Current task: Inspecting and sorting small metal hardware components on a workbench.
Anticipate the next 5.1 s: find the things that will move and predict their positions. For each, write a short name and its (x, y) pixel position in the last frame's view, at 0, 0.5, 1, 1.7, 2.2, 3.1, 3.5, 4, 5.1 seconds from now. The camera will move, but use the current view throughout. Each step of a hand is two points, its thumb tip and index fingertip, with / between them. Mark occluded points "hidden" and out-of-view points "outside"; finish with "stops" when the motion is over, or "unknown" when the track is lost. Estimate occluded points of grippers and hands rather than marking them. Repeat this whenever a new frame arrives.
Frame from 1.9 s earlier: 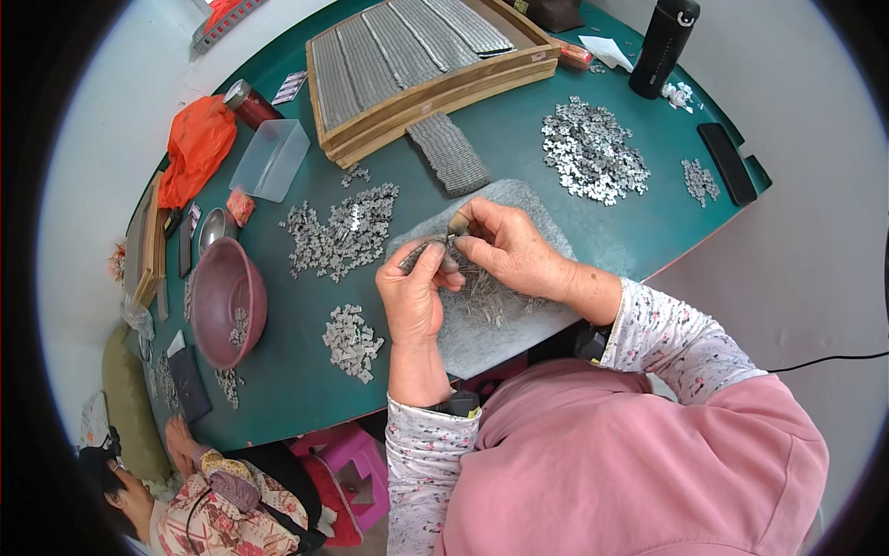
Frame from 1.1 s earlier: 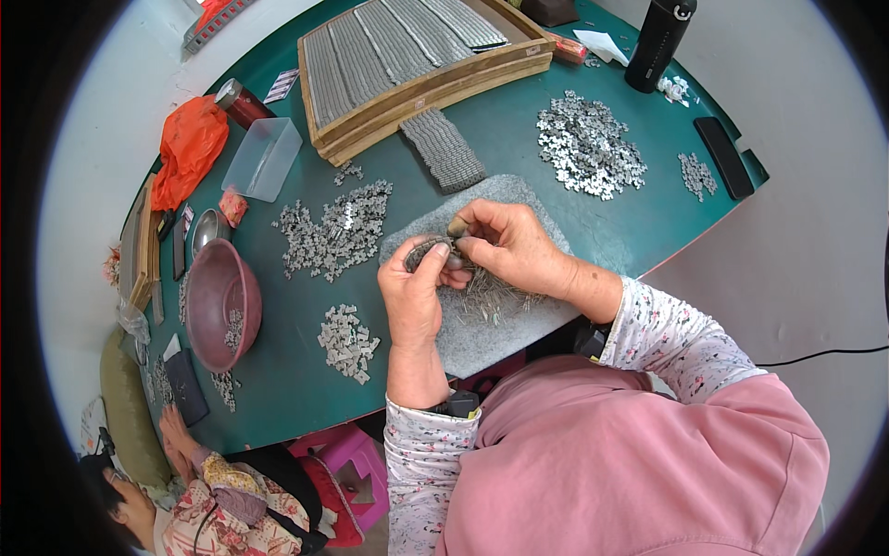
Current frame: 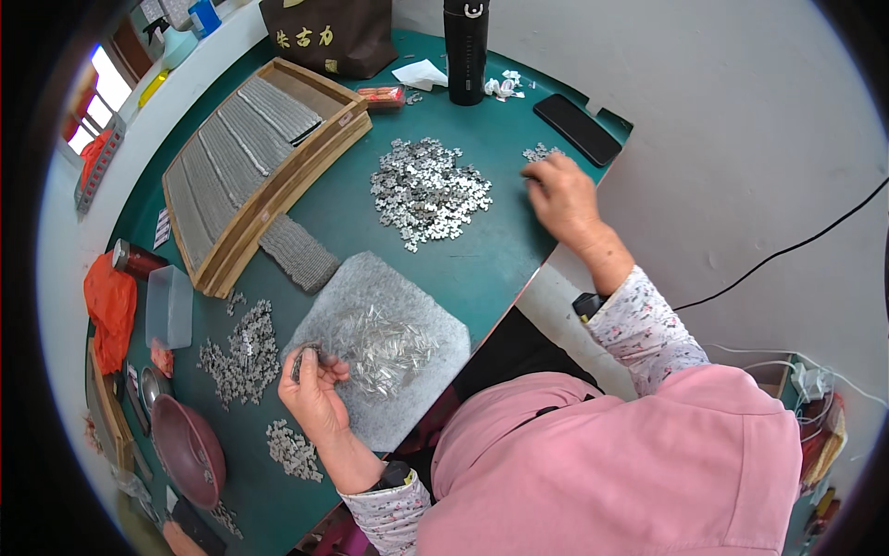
long silver metal link watch band: (300, 361) (301, 362) (301, 362) (301, 362) (300, 362) (299, 363) (337, 355) (330, 368) (333, 371)
left hand: (307, 347)/(314, 343) (308, 348)/(314, 344) (308, 349)/(315, 344) (309, 350)/(315, 344) (309, 348)/(316, 342) (312, 347)/(315, 342) (355, 343)/(355, 335) (348, 354)/(346, 346) (347, 360)/(348, 353)
right hand: (531, 184)/(526, 176) (554, 194)/(551, 179) (522, 190)/(521, 162) (518, 197)/(516, 178) (542, 188)/(542, 182) (442, 270)/(434, 265) (367, 329)/(363, 322) (369, 344)/(360, 336) (359, 343)/(342, 340)

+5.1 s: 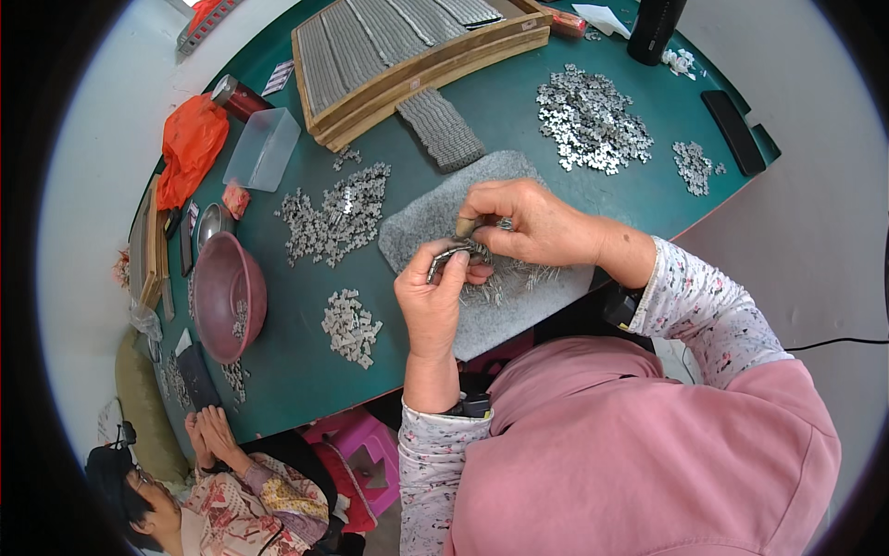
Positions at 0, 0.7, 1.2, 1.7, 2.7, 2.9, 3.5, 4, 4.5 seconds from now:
long silver metal link watch band: (450, 253) (453, 254) (459, 258) (441, 251) (458, 166) (458, 163) (466, 162) stops
left hand: (461, 251)/(464, 244) (466, 252)/(468, 243) (476, 257)/(479, 249) (456, 241)/(458, 234) (447, 182)/(439, 180) (444, 177)/(435, 175) (300, 300)/(305, 299) (326, 329)/(328, 324) (353, 266)/(358, 262)
right hand: (485, 236)/(468, 226) (487, 241)/(470, 230) (485, 256)/(478, 236) (482, 261)/(478, 239) (491, 164)/(493, 155) (488, 161)/(490, 150) (415, 290)/(405, 284) (391, 317)/(382, 307) (386, 224)/(388, 213)

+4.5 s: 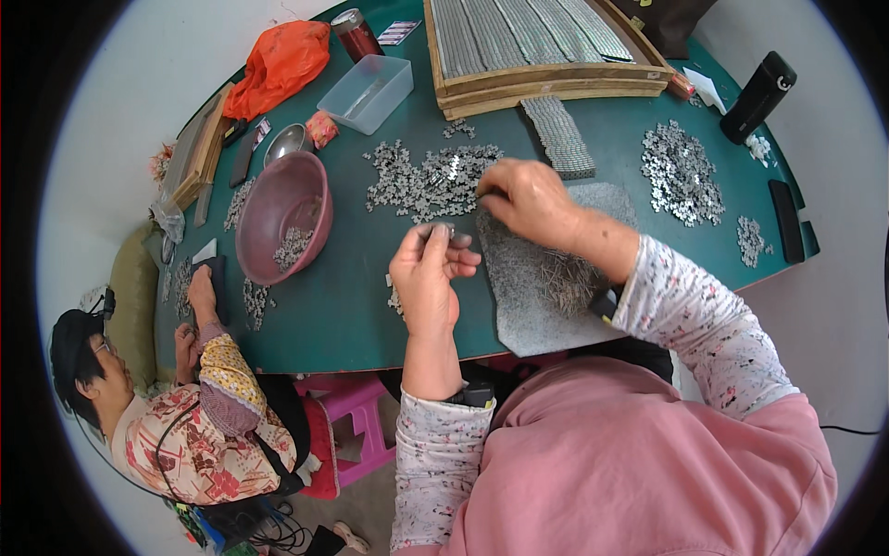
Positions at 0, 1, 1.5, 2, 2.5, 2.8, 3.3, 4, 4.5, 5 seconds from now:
short silver metal link watch band: (443, 229) (451, 215) (424, 217) (421, 215) (443, 215) (461, 217) (428, 215) (472, 220) (487, 230) (488, 240)
left hand: (444, 227)/(447, 226) (456, 215)/(457, 212) (420, 214)/(421, 213) (417, 213)/(422, 209) (446, 214)/(450, 212) (468, 217)/(473, 220) (426, 213)/(432, 212) (475, 221)/(481, 223) (491, 231)/(496, 228) (495, 241)/(502, 242)
right hand: (486, 201)/(489, 192) (473, 212)/(471, 202) (476, 212)/(477, 203) (467, 213)/(463, 201) (468, 211)/(453, 195) (483, 215)/(469, 201) (468, 187)/(466, 181) (502, 222)/(493, 211) (510, 230)/(507, 217) (555, 209)/(549, 200)

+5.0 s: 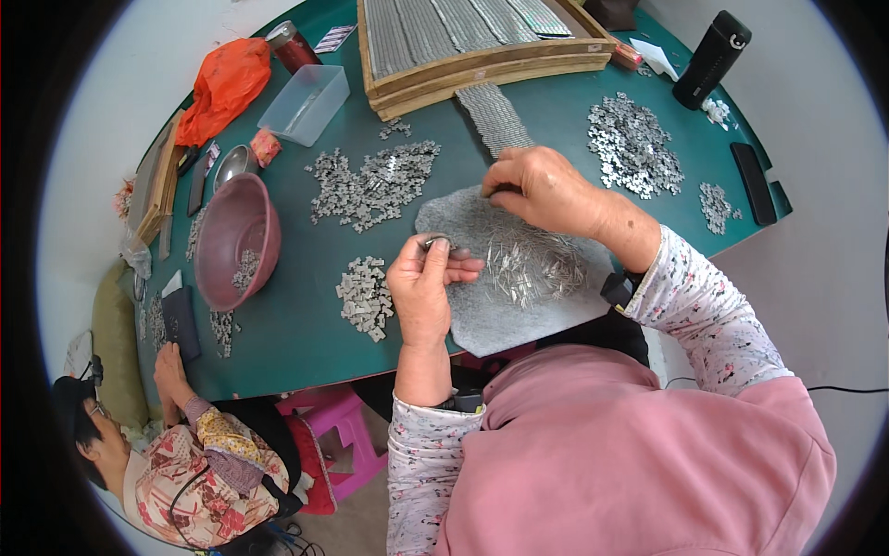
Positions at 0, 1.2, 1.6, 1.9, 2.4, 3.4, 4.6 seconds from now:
short silver metal link watch band: (436, 239) (451, 242) (455, 244) (457, 247) (438, 248) (462, 233) (468, 236)
left hand: (443, 239)/(450, 239) (457, 244)/(459, 237) (459, 244)/(463, 237) (460, 249)/(464, 239) (434, 243)/(445, 237) (463, 237)/(471, 234) (469, 240)/(476, 233)
right hand: (501, 198)/(494, 189) (475, 229)/(470, 219) (468, 232)/(465, 226) (471, 240)/(469, 231) (460, 256)/(450, 237) (542, 206)/(543, 200) (500, 220)/(494, 210)

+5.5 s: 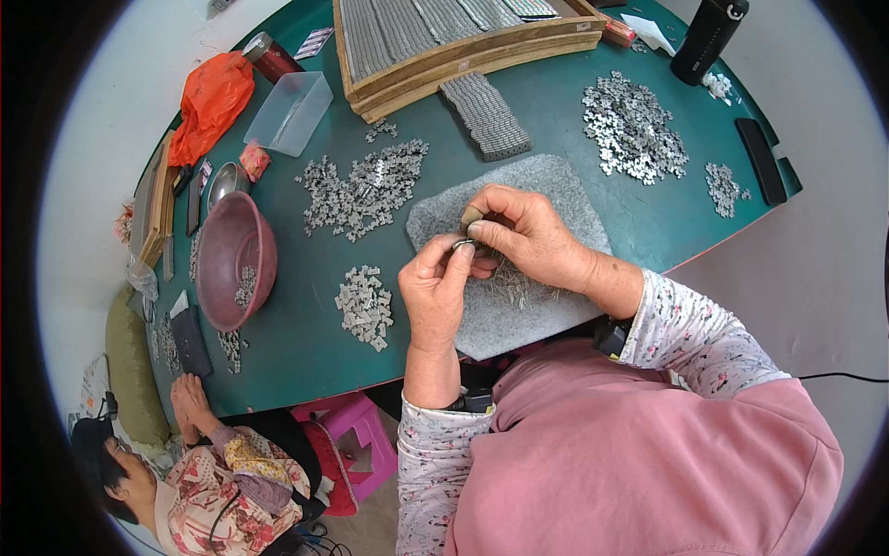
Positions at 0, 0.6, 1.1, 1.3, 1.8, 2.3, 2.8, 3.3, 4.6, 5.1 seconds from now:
short silver metal link watch band: (463, 242) (455, 244) (429, 240) (428, 240) (429, 234) (438, 234) (456, 238) (457, 242) (452, 246) (438, 243)
left hand: (467, 243)/(475, 235) (454, 243)/(463, 237) (426, 240)/(435, 228) (428, 238)/(438, 232) (429, 237)/(442, 236) (436, 238)/(448, 231) (460, 241)/(468, 241) (460, 243)/(467, 239) (437, 242)/(449, 226) (421, 246)/(431, 227)
right hand: (474, 227)/(472, 227) (469, 261)/(455, 233) (444, 256)/(429, 231) (448, 243)/(431, 221) (498, 214)/(500, 205) (501, 217)/(498, 202) (463, 227)/(451, 216) (464, 230)/(449, 219) (457, 258)/(436, 235) (445, 264)/(424, 236)

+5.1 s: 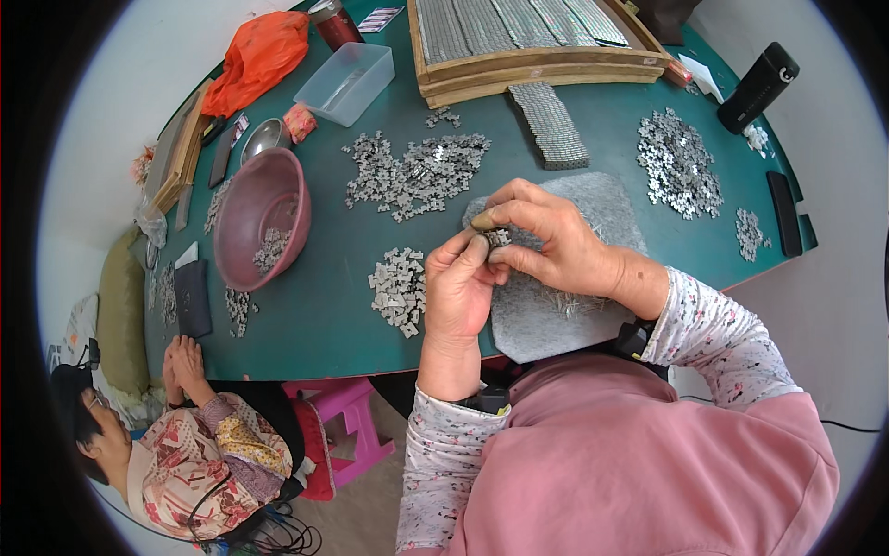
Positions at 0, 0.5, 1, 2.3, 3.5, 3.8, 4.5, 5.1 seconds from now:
short silver metal link watch band: (495, 238) (497, 244) (443, 228) (465, 228) (479, 232) (495, 238) (507, 254) (541, 241)
left hand: (474, 238)/(487, 221) (485, 238)/(495, 227) (412, 226)/(446, 229) (470, 229)/(475, 224) (489, 231)/(492, 225) (505, 239)/(509, 231) (514, 246)/(514, 243) (528, 244)/(534, 221)
right hand: (499, 259)/(485, 228) (497, 258)/(486, 228) (455, 192)/(452, 187) (511, 231)/(500, 217) (547, 228)/(546, 216) (534, 228)/(544, 219) (531, 253)/(541, 237) (544, 269)/(550, 224)

